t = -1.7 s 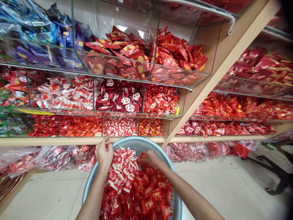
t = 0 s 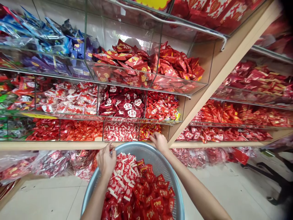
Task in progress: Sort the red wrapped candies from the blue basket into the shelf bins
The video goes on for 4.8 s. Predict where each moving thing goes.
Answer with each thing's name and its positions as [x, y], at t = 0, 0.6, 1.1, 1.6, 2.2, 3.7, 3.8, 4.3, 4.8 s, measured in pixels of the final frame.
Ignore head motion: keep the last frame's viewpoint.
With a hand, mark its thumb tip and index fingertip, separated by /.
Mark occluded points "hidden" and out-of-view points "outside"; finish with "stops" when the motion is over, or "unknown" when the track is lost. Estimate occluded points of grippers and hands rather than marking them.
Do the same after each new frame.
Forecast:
bunch of red and gold wrapped candies: hidden hidden [151, 133] [157, 134] [143, 156] [145, 157] [142, 155] [140, 159] [140, 159]
right hand: [150, 136]/[152, 138] [147, 136]/[151, 131] [149, 136]/[150, 131] [155, 130]/[156, 129] [142, 160]/[141, 154] [145, 160]/[142, 153] [142, 158]/[139, 150] [154, 164]/[152, 166] [157, 170]/[158, 175]

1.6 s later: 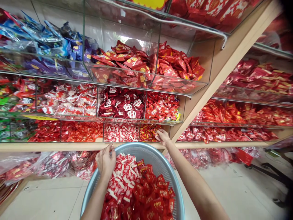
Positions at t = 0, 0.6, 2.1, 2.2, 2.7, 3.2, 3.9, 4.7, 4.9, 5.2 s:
bunch of red and gold wrapped candies: [157, 134] [144, 157] [145, 158] [143, 156] [141, 160] stops
right hand: [155, 131]/[156, 129] [143, 160]/[141, 154] [145, 161]/[142, 153] [142, 159]/[139, 151] [154, 165]/[152, 167] [157, 171]/[159, 176] [161, 161]/[161, 164] [149, 139]/[156, 132] [153, 136]/[156, 132] [155, 135]/[155, 134]

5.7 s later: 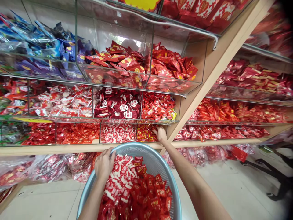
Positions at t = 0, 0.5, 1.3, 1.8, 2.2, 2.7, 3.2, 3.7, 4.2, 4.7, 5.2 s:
bunch of red and gold wrapped candies: [155, 130] [155, 134] [144, 161] [144, 163] [144, 164] [145, 164] [145, 162] [140, 159] [140, 157] [137, 160] [137, 160]
right hand: [154, 130]/[155, 128] [152, 133]/[152, 134] [141, 162]/[140, 162] [142, 163]/[143, 164] [144, 162]/[146, 164] [145, 161]/[146, 163] [146, 161]/[144, 162] [138, 154]/[140, 157] [141, 157]/[139, 154] [140, 167]/[140, 164] [139, 140]/[141, 129]

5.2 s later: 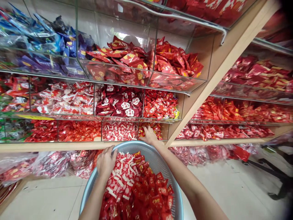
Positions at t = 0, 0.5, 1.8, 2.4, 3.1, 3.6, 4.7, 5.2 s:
bunch of red and gold wrapped candies: hidden hidden [149, 127] [144, 157] [145, 157] [143, 157] [149, 165] [147, 164]
right hand: [141, 138]/[143, 127] [138, 136]/[140, 127] [145, 126]/[147, 124] [142, 161]/[145, 159] [145, 160]/[143, 157] [144, 159]/[145, 160] [151, 169]/[147, 164] [152, 173]/[149, 173]

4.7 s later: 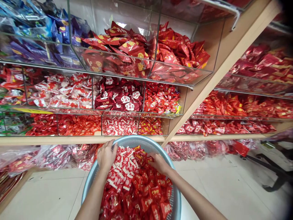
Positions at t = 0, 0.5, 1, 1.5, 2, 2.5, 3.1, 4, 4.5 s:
right hand: [151, 162]/[147, 158] [151, 166]/[148, 166] [152, 160]/[151, 163] [162, 186]/[162, 189] [162, 183]/[164, 184] [145, 129]/[152, 121] [144, 127]/[150, 122] stops

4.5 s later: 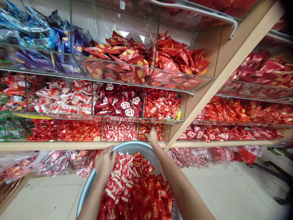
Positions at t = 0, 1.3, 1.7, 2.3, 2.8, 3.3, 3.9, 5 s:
bunch of red and gold wrapped candies: [149, 130] [156, 131] [151, 144] [138, 154] [148, 160] [145, 158] [145, 159] [143, 156]
right hand: [146, 134]/[150, 128] [156, 125]/[156, 127] [145, 143]/[146, 142] [138, 155]/[137, 150] [145, 163]/[145, 159] [146, 158]/[146, 157] [147, 158]/[147, 158] [144, 156]/[144, 155]

